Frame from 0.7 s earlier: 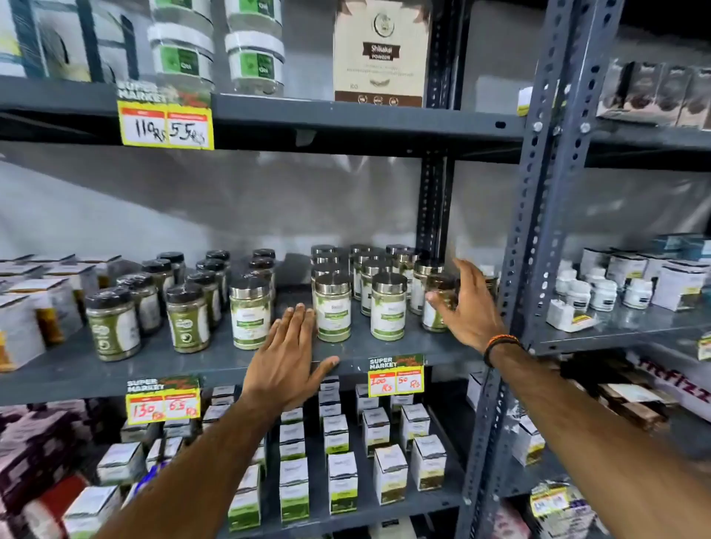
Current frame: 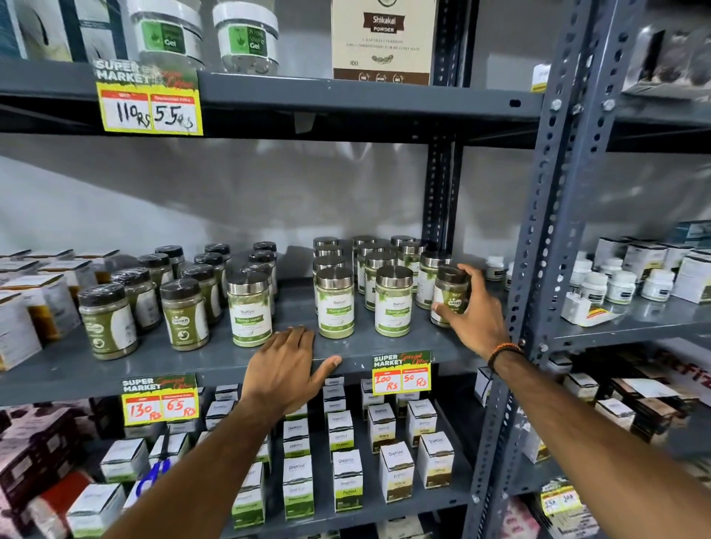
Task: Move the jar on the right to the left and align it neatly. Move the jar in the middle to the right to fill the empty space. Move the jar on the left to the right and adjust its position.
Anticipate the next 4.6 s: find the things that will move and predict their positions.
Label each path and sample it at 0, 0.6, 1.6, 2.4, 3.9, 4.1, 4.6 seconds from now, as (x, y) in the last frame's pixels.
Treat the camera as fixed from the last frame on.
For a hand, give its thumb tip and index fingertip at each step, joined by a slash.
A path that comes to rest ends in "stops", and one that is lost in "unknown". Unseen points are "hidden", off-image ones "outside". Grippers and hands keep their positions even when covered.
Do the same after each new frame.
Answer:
small green jar with dark lid: (449, 296) (351, 273) (198, 328) stops
white-labelled jar with silver lid: (250, 309) (250, 309) (250, 309) (245, 308) (465, 298) (455, 308) (454, 305)
left hand: (336, 357)/(304, 345) (275, 318)/(250, 275) (95, 377)/(74, 352) (95, 378)/(74, 351) (334, 348)/(302, 313) (328, 357)/(300, 330) (327, 357)/(300, 332)
right hand: (435, 309)/(459, 268) (334, 291)/(362, 231) (174, 351)/(219, 285) (229, 335)/(254, 274) (451, 320)/(476, 264) (445, 331)/(466, 276) (435, 339)/(469, 312)

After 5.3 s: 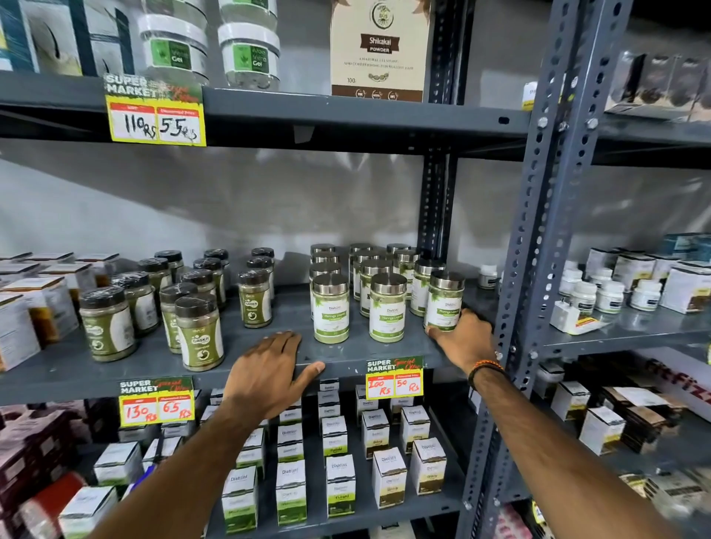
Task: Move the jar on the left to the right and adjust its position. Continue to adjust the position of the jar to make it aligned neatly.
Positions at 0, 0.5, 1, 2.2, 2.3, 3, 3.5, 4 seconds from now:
small green jar with dark lid: (199, 331) (199, 331) (199, 331) (199, 332) (203, 330) (251, 315) stops
left hand: (322, 360)/(295, 336) (322, 360)/(295, 337) (326, 361)/(300, 318) (87, 373)/(71, 349) (86, 374)/(72, 353) stops
right hand: (428, 330)/(445, 319) (428, 331)/(444, 321) (416, 318)/(446, 296) (184, 350)/(210, 294) (189, 349)/(214, 293) (228, 350)/(258, 329) (222, 347)/(254, 333) (227, 347)/(256, 336)

